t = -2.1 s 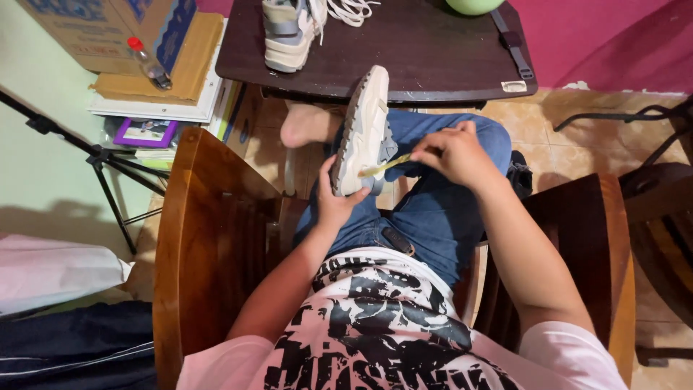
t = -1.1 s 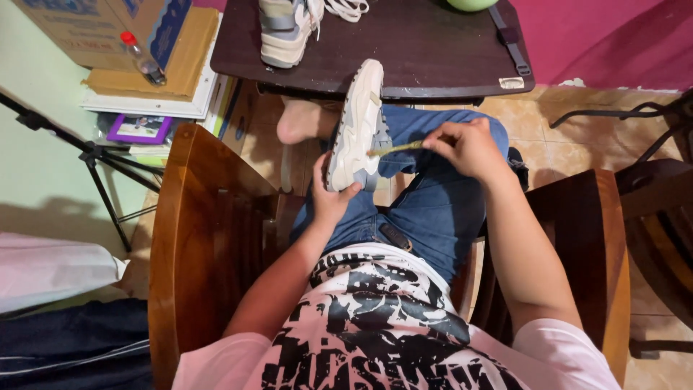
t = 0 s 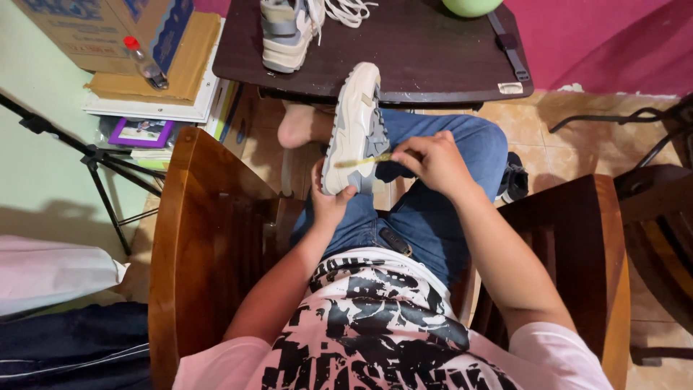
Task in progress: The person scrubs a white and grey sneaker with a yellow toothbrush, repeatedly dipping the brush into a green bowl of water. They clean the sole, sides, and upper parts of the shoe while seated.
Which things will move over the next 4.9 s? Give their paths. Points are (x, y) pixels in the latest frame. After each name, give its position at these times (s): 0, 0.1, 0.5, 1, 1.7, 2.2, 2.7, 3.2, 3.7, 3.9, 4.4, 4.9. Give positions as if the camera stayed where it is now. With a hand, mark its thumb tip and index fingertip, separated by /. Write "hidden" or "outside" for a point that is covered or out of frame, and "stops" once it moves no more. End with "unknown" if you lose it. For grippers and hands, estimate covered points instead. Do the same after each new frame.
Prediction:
yellow toothbrush: (369, 160) (367, 158) (363, 168) (380, 131) (382, 138) (381, 142) (388, 139) (390, 137) (387, 140) (386, 142) stops
left hand: (359, 186)/(323, 158) (360, 187)/(324, 158) (365, 187)/(327, 156) (367, 188)/(329, 157) (371, 189)/(334, 156) (365, 195)/(334, 160) (331, 170)/(323, 175) (427, 345)/(423, 328) (417, 339)/(422, 327) (427, 360)/(443, 357) (392, 286)/(396, 259) (393, 331)/(427, 308)
right hand: (392, 160)/(395, 156) (388, 160)/(392, 156) (383, 166)/(391, 163) (404, 136)/(407, 133) (403, 139)/(405, 134) (393, 162)/(395, 140) (406, 155)/(407, 134) (409, 158)/(411, 134) (407, 159)/(408, 135) stops

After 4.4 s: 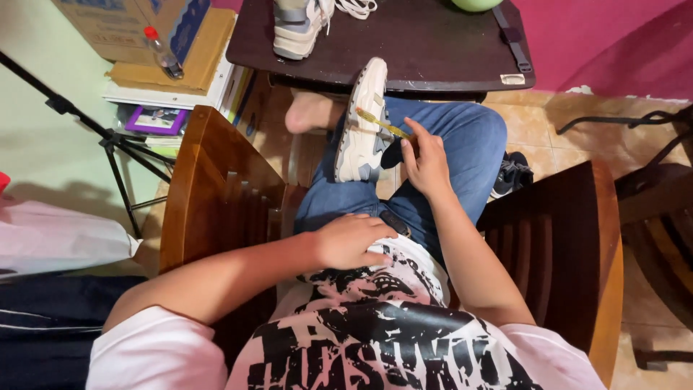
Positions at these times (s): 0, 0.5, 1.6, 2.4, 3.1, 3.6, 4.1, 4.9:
white and grey unlaced sneaker: (362, 121) (362, 121) (362, 121) (364, 106) (376, 53) (378, 45) (379, 48) (377, 53)
yellow toothbrush: (384, 125) (384, 125) (395, 119) (406, 120) (482, 2) outside outside outside
left hand: (389, 261)/(395, 237) (389, 302)/(423, 282) (352, 189)/(326, 163) (371, 159)/(335, 124) (359, 81)/(343, 71) (361, 84)/(346, 70) (358, 85)/(346, 78) (363, 95)/(344, 84)
right hand: (404, 142)/(406, 118) (404, 144)/(407, 119) (410, 141)/(416, 124) (415, 141)/(420, 127) (480, 40)/(489, 24) outside outside outside

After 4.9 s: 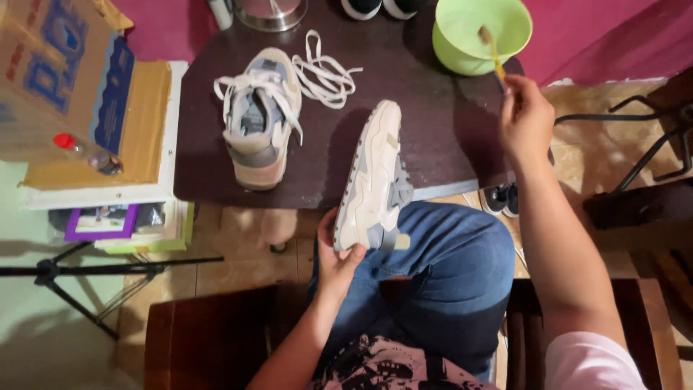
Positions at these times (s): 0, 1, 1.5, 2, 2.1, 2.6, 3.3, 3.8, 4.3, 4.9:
white and grey unlaced sneaker: (372, 179) (363, 184) (358, 199) (360, 219) (359, 225) (359, 237) (361, 248) (364, 265) (367, 268) (372, 261)
yellow toothbrush: (496, 60) (467, 93) (394, 222) (372, 263) (379, 248) (379, 255) (384, 251) (371, 279) (375, 293) (378, 287)
left hand: (366, 244)/(335, 210) (354, 235)/(318, 210) (368, 235)/(294, 213) (373, 266)/(296, 235) (372, 272)/(294, 237) (372, 284)/(295, 247) (381, 295)/(299, 253) (389, 310)/(291, 264) (392, 314)/(301, 264) (389, 310)/(305, 264)
right hand: (511, 91)/(507, 79) (472, 115)/(480, 84) (434, 249)/(418, 231) (411, 276)/(401, 265) (417, 268)/(404, 259) (410, 278)/(401, 268) (417, 277)/(408, 267) (420, 291)/(411, 287) (426, 305)/(415, 303) (426, 302)/(418, 297)

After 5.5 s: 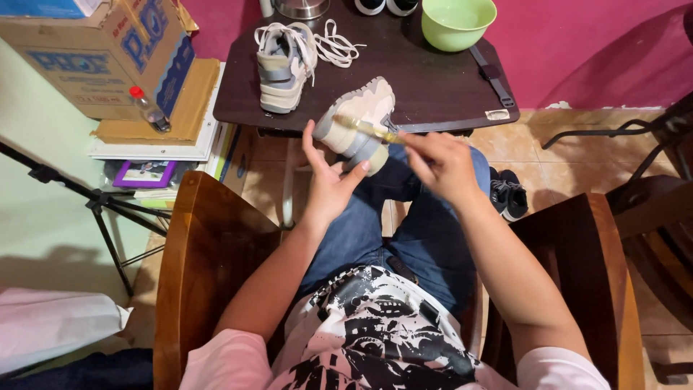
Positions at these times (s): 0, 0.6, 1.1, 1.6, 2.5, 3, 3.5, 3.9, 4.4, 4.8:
yellow toothbrush: (370, 130) (364, 150) (371, 139) (377, 126) (369, 118) (370, 119) (363, 130) (375, 129) (385, 129) (373, 143)
left hand: (364, 164)/(307, 124) (352, 163)/(308, 124) (352, 162)/(304, 124) (350, 153)/(302, 122) (358, 153)/(303, 122) (358, 155)/(304, 123) (363, 158)/(310, 125) stops
right hand: (408, 150)/(399, 137) (404, 162)/(398, 155) (413, 156)/(403, 146) (414, 143)/(403, 132) (402, 142)/(395, 130) (404, 142)/(396, 131) (400, 149)/(391, 138) (407, 153)/(400, 140) (413, 157)/(406, 144) (400, 165)/(394, 152)

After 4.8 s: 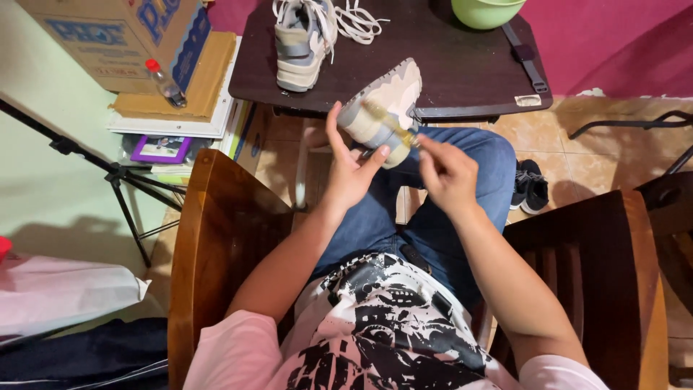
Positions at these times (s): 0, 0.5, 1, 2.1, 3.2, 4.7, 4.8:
yellow toothbrush: (394, 127) (399, 125) (392, 130) (407, 117) (395, 146) (415, 135) (431, 119)
left hand: (387, 145)/(334, 99) (388, 147)/(337, 100) (391, 148)/(341, 99) (393, 153)/(343, 106) (391, 151)/(337, 103) (396, 155)/(335, 103) (395, 157)/(334, 104)
right hand: (422, 151)/(417, 137) (430, 151)/(425, 137) (423, 153)/(418, 141) (434, 149)/(428, 133) (430, 165)/(422, 153) (452, 146)/(445, 135) (471, 132)/(462, 119)

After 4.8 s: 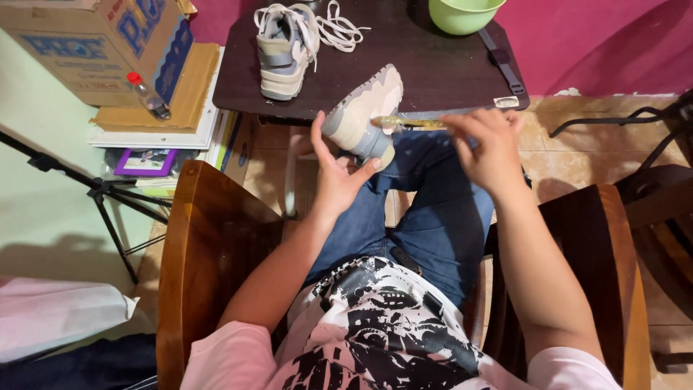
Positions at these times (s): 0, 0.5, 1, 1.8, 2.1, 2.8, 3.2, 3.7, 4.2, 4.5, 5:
yellow toothbrush: (413, 124) (404, 142) (409, 143) (416, 140) (415, 128) (405, 129) (396, 135) (400, 113) (409, 115) (394, 130) (402, 117)
left hand: (380, 161)/(318, 112) (380, 160)/(319, 112) (380, 158)/(319, 113) (373, 160)/(319, 113) (373, 159)/(318, 113) (375, 157)/(317, 114) (381, 163)/(317, 114) (377, 163)/(316, 117) (369, 159)/(306, 130) (368, 161)/(309, 137) (373, 167)/(314, 135)
right hand: (452, 135)/(442, 122) (442, 147)/(435, 139) (446, 150)/(437, 140) (453, 147)/(444, 138) (454, 141)/(447, 127) (437, 129)/(435, 122) (419, 119)/(431, 119) (424, 108)/(430, 110) (430, 116)/(437, 118) (415, 130)/(421, 133) (424, 119)/(431, 121)

